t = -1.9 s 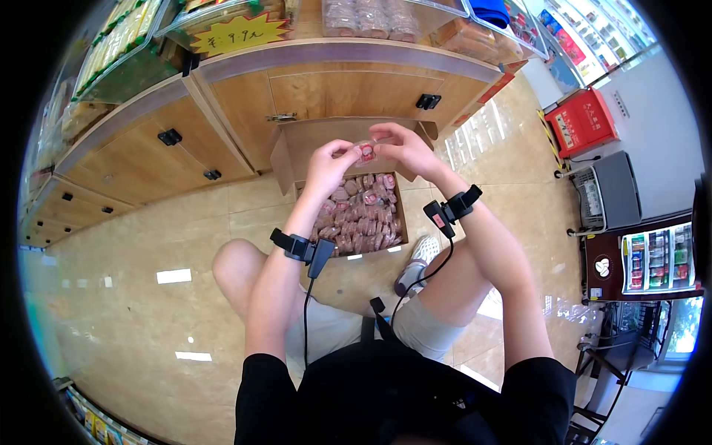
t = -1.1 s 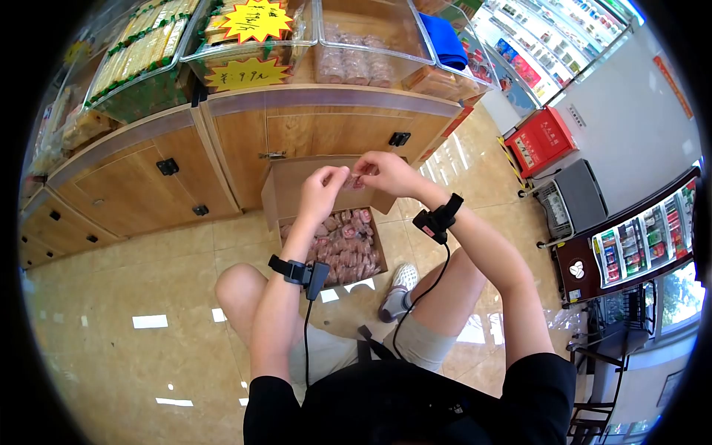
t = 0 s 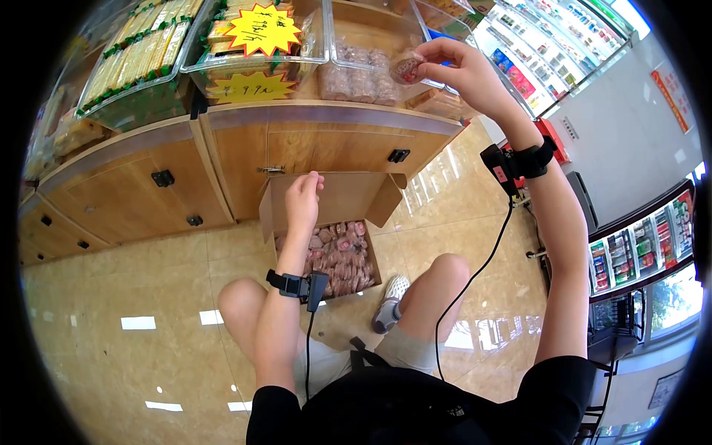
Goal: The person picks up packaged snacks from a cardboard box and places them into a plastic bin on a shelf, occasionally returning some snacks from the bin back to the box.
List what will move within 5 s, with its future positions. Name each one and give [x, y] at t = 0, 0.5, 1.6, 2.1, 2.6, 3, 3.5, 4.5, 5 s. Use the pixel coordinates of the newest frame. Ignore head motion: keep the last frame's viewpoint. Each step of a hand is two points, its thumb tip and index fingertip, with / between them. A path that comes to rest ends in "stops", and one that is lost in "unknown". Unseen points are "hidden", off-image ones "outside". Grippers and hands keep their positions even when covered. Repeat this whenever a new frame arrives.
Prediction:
round pink snack in clear wrapper: [406, 68] [392, 20] [346, 19] [337, 28] [339, 36] hidden hidden hidden hidden
left hand: [314, 173]/[323, 181] [312, 173]/[319, 177] [307, 179]/[311, 180] [306, 180]/[309, 180] [319, 184]/[318, 185] [319, 184]/[319, 184] [307, 175]/[307, 177] [300, 183]/[300, 184] [308, 187]/[311, 187]
right hand: [423, 69]/[418, 59] [407, 17]/[402, 12] [351, 17]/[349, 12] [338, 31]/[332, 26] [338, 35]/[328, 32] [337, 33]/[331, 28] [353, 17]/[349, 18] [437, 29]/[427, 36] [444, 99]/[442, 110]

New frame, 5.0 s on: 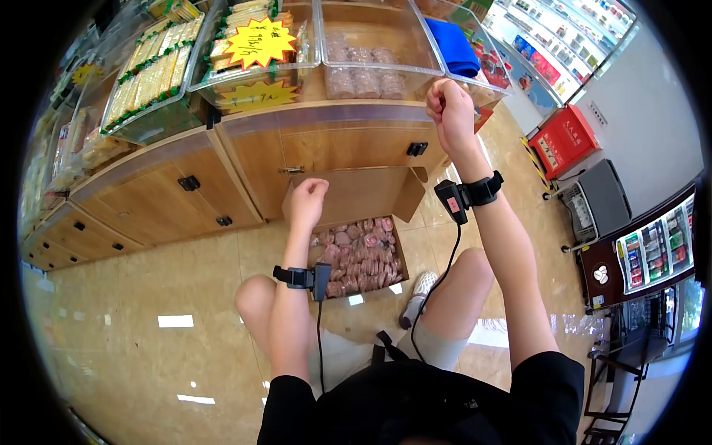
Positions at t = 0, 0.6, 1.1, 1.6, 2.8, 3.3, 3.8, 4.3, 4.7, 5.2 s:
round pink snack in clear wrapper: hidden hidden hidden hidden hidden hidden [324, 246] [327, 240] [329, 239] [327, 229]
left hand: [323, 184]/[326, 184] [341, 203]/[341, 206] [341, 214]/[337, 216] [331, 219]/[326, 221] [319, 237]/[320, 241] [318, 233]/[321, 237] [320, 229]/[323, 235] [320, 226]/[323, 231] [321, 226]/[324, 232] [316, 219]/[325, 223]
right hand: [441, 85]/[438, 96] [439, 160]/[442, 174] [423, 167]/[422, 181] [415, 171]/[417, 182] [406, 173]/[416, 186] [400, 180]/[408, 190] [399, 182]/[406, 192] [400, 185]/[406, 195] stops

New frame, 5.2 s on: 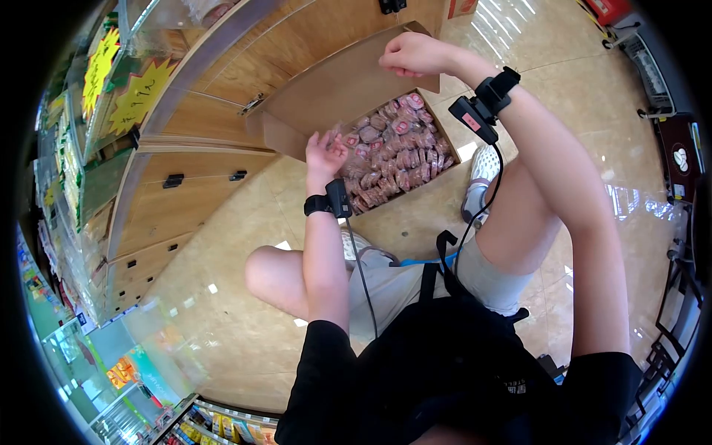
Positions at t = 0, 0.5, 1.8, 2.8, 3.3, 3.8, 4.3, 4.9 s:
round pink snack in clear wrapper: [335, 138] [316, 102] [324, 104] [253, 41] hidden hidden hidden outside
left hand: [316, 134]/[331, 131] [285, 115]/[307, 107] [280, 131]/[308, 110] [227, 146]/[241, 136] [217, 149]/[229, 141] [227, 147]/[241, 141] [225, 140]/[238, 132] [232, 128]/[243, 121]
right hand: [382, 63]/[394, 71] [374, 77]/[378, 76] [337, 100]/[331, 88] [258, 32]/[260, 19] unknown

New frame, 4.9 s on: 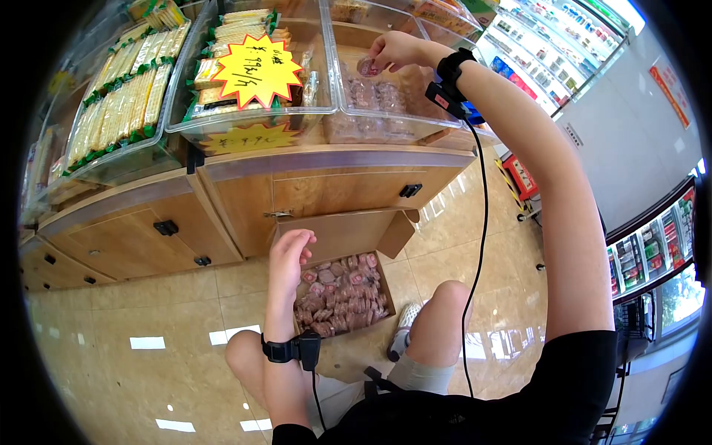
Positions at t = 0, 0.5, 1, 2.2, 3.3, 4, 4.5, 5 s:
round pink snack in clear wrapper: [368, 67] [362, 77] [360, 79] hidden hidden hidden hidden hidden
left hand: [304, 235]/[312, 235] [311, 232]/[319, 233] [309, 233]/[316, 233] [314, 232]/[321, 233] [345, 247]/[349, 250] [334, 263]/[338, 265] [343, 267]/[346, 270] [319, 267]/[323, 270]
right hand: [375, 66]/[372, 60] [371, 78]/[368, 72] [363, 77]/[360, 77] [362, 79]/[356, 78] [455, 94]/[441, 85] [449, 190]/[440, 182] [408, 222]/[400, 221] [401, 231]/[394, 232]

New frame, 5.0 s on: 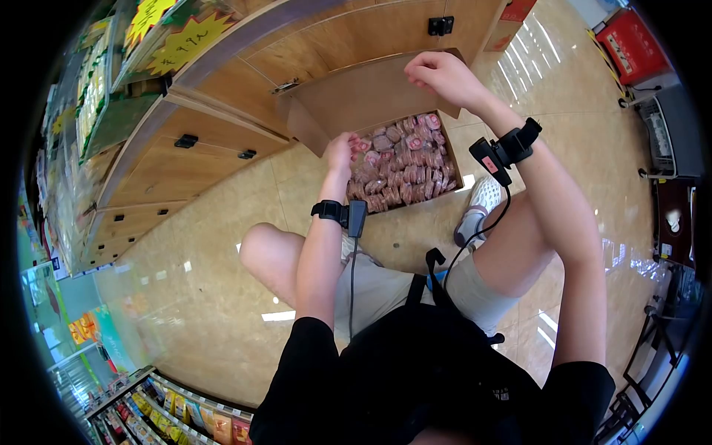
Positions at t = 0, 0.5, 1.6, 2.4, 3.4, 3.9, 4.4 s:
round pink snack in clear wrapper: [351, 150] [351, 150] [349, 140] [353, 140] [378, 98] [397, 86] [369, 78]
left hand: [349, 132]/[356, 135] [341, 139]/[346, 144] [344, 136]/[349, 138] [354, 137]/[355, 144] [345, 97]/[362, 99] [356, 98]/[378, 95] [354, 92]/[375, 87]
right hand: [413, 70]/[409, 74] [418, 76]/[416, 80] [421, 82]/[418, 89] [421, 79]/[419, 86] [431, 80]/[429, 83] [426, 77]/[424, 80] [411, 77]/[406, 75]

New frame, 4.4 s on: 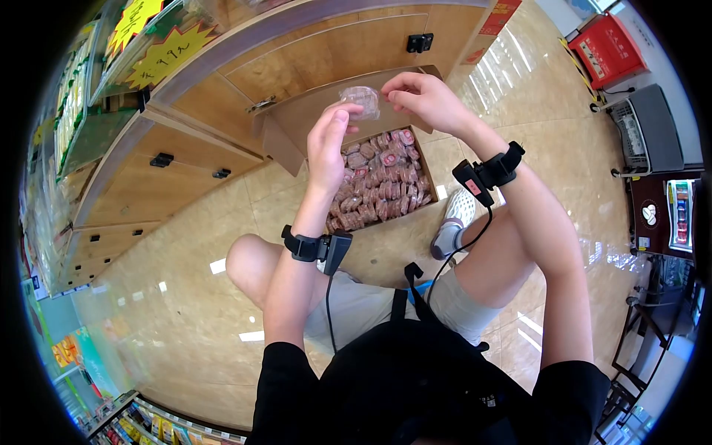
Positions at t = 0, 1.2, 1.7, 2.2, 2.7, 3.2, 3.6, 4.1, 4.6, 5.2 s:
round pink snack in clear wrapper: [359, 102] [362, 105] [356, 118] [342, 123] [354, 98] outside hidden outside outside outside
left hand: [337, 112]/[357, 107] [341, 112]/[338, 86] [344, 112]/[339, 98] [327, 111]/[337, 113] [324, 100]/[344, 114] [296, 96]/[315, 103] [285, 93]/[302, 98] [264, 97]/[281, 99] [252, 102]/[267, 105] [259, 103]/[272, 108]
right hand: [393, 97]/[386, 95] [375, 102]/[371, 95] [369, 111]/[367, 99] [359, 132]/[345, 115] [371, 96]/[365, 82] outside unknown

